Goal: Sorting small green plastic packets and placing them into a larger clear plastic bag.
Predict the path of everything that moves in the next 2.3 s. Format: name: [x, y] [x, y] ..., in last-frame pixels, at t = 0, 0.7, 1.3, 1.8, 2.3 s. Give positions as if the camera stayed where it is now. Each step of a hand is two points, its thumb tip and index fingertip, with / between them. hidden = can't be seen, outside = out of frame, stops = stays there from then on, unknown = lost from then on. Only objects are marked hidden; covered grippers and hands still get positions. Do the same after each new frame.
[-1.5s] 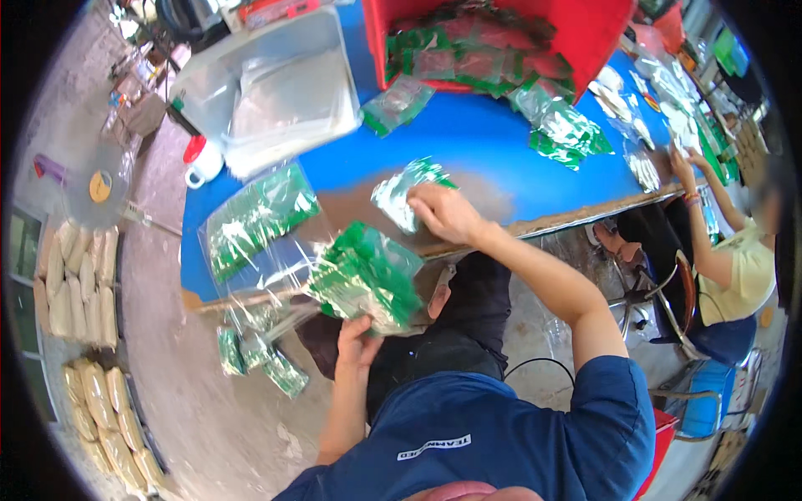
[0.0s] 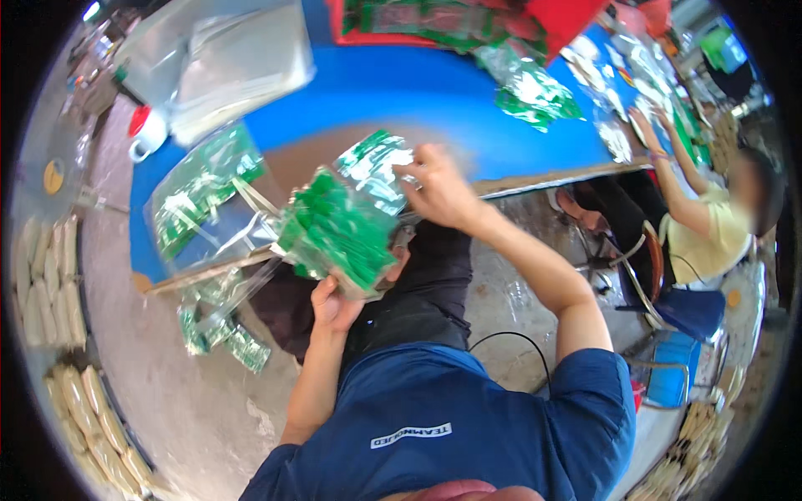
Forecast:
stack of green plastic packets: [336, 234] [332, 257] [309, 254] [322, 245] [315, 248]
small green and clear packet: hidden [462, 71] [370, 151] [372, 155] [360, 166]
small green and clear packet: [536, 100] [519, 106] [445, 137] stops
left hand: [328, 279]/[344, 244] [319, 299]/[333, 268] [311, 298]/[317, 264] [322, 286]/[323, 254] [313, 294]/[319, 259]
right hand: [407, 185]/[396, 170] [473, 87]/[497, 74] [376, 196]/[375, 158] [388, 200]/[382, 172] [378, 202]/[368, 187]

